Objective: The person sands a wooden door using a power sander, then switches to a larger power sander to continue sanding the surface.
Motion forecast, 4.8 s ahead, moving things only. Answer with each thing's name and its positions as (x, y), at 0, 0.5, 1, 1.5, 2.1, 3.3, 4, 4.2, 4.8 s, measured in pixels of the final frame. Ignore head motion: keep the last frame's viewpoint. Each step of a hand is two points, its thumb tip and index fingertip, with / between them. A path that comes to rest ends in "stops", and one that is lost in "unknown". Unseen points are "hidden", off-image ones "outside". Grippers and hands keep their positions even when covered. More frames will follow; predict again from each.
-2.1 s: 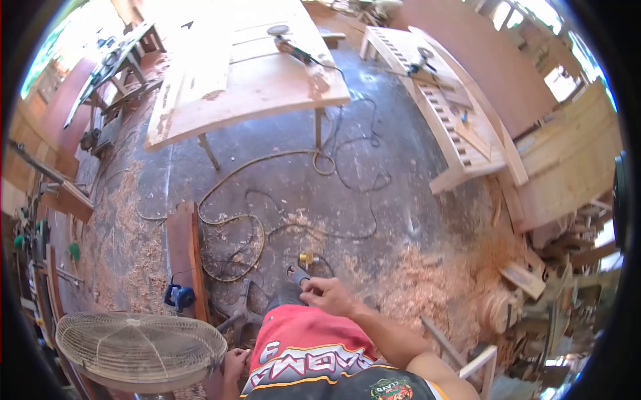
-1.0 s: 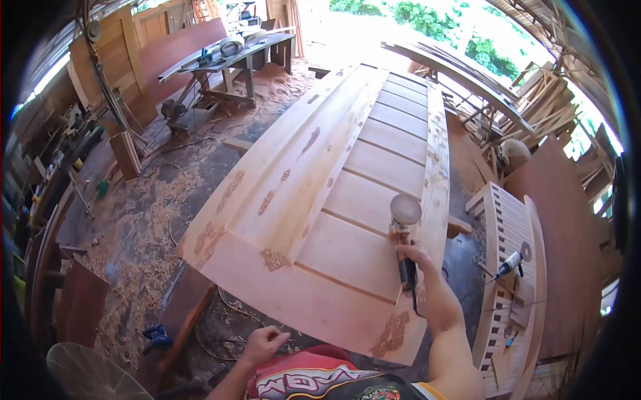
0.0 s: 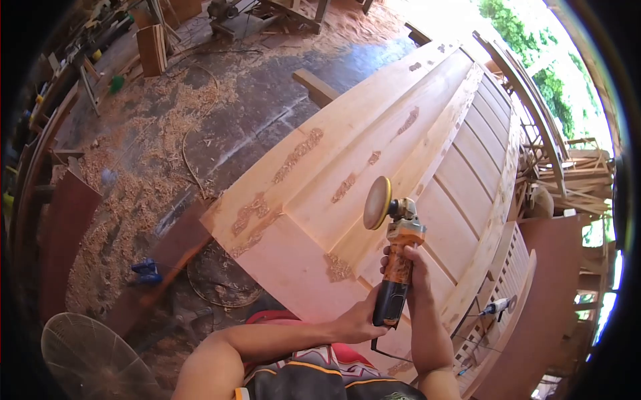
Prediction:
orange and black disc sander: (399, 255) (422, 186) (383, 182) (382, 177) (352, 211) (404, 155) (408, 148) (383, 174) (380, 183)
left hand: (389, 326)/(389, 283) (263, 174)/(252, 168) (263, 162)/(250, 170) stops
right hand: (406, 250)/(393, 241) (426, 202)/(425, 168) (379, 196)/(387, 166) (376, 189)/(384, 164) (355, 223)/(360, 191) (397, 162)/(409, 143) (401, 155)/(414, 140) (378, 185)/(391, 165) (376, 193)/(386, 168)

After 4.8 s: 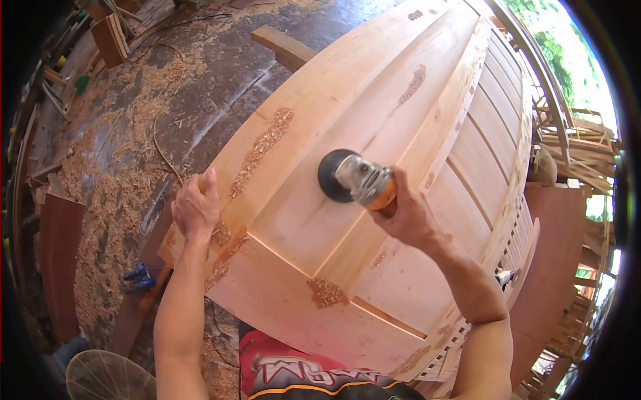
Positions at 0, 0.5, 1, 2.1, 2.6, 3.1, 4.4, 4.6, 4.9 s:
orange and black disc sander: (378, 192) (355, 215) (434, 106) (446, 65) (432, 106) (454, 68) (419, 127) (440, 92) (458, 63)
left hand: (213, 172)/(203, 183) (214, 172)/(203, 184) (242, 124)/(230, 122) (286, 99)/(268, 109) (282, 103)/(264, 111) stops
right hand: (371, 208)/(387, 170) (359, 233)/(371, 193) (427, 118)/(442, 99) (441, 71)/(454, 67) (430, 119)/(440, 99) (448, 74)/(460, 70) (420, 139)/(429, 115) (436, 104)/(448, 86) (452, 68)/(464, 64)

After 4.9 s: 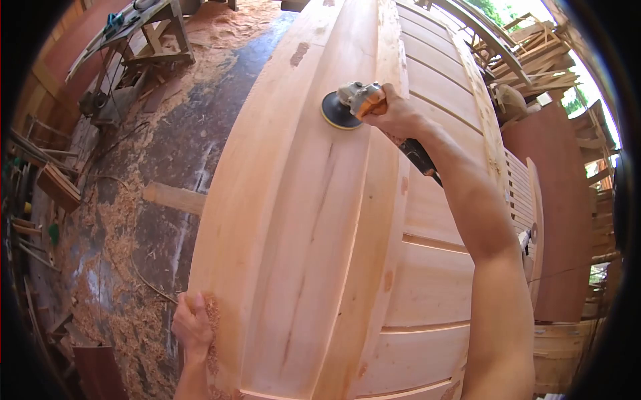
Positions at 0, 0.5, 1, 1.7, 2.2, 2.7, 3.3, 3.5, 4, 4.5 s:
orange and black disc sander: (370, 104) (324, 318) (342, 188) (336, 282) (367, 144) (326, 394) outside outside outside outside
left hand: (198, 294)/(192, 297) (197, 295)/(192, 299) (199, 293)/(194, 295) (198, 294)/(193, 298) (197, 294)/(192, 298) (181, 298)/(186, 290) outside outside outside/(460, 394) (455, 397)/(457, 383)
right hand: (364, 120)/(379, 97) (336, 331)/(331, 295) (350, 212)/(346, 174) (348, 296)/(345, 265) (362, 165)/(374, 136) (337, 399)/(336, 380) outside outside outside outside

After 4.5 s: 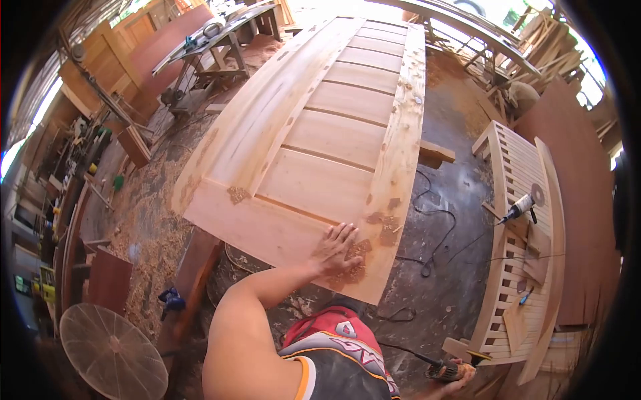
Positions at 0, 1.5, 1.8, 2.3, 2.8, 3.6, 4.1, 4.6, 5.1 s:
orange and black disc sander: (456, 371) (288, 185) (306, 199) (266, 191) (321, 200) (289, 150) (263, 188) (289, 160) (320, 166)
left hand: (360, 259)/(356, 229) (255, 150)/(252, 142) (261, 153)/(254, 140) stops
right hand: (469, 367)/(468, 363) (277, 190)/(302, 182) (293, 205)/(319, 197) (255, 197)/(279, 187) (306, 204)/(333, 206) (278, 153)/(299, 150) (253, 193)/(277, 184) (281, 166)/(308, 167) (310, 168)/(336, 169)

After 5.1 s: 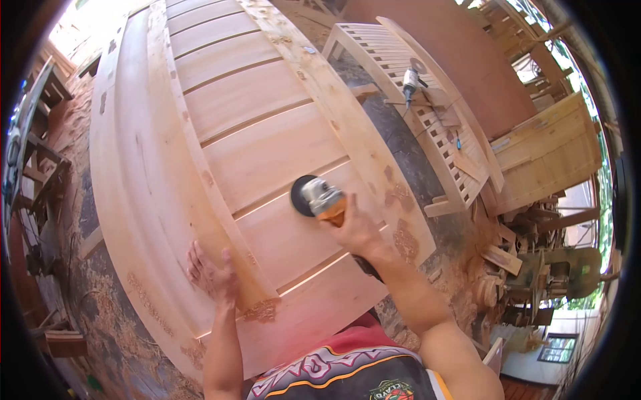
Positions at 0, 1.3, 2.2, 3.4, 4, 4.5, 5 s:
orange and black disc sander: (330, 205) (284, 248) (316, 176) (247, 185) (314, 195) (333, 144) (313, 114)
left hand: (226, 252)/(195, 243) (185, 247)/(160, 236) stops
right hand: (325, 217)/(348, 193) (282, 269)/(300, 231) (310, 189)/(336, 162) (242, 200)/(260, 173) (304, 211)/(335, 174) (317, 161)/(351, 138) (305, 124)/(331, 101)

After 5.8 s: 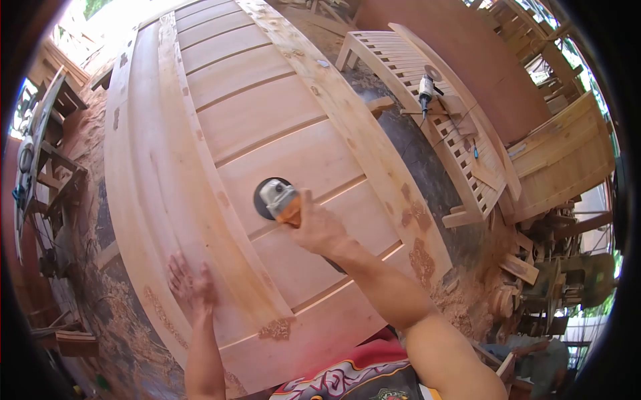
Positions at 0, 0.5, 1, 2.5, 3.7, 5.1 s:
orange and black disc sander: (287, 207) (358, 174) (288, 202) (289, 241) (300, 185) (506, 219)
left hand: (202, 267)/(176, 253) (201, 266)/(176, 253) (201, 267)/(177, 255) (202, 266)/(176, 255) (202, 265)/(176, 254) (497, 245)/(490, 235)
right hand: (289, 225)/(314, 188) (350, 185)/(373, 165) (286, 221)/(306, 192) (287, 259)/(304, 230) (293, 199)/(316, 176) (511, 208)/(503, 209)

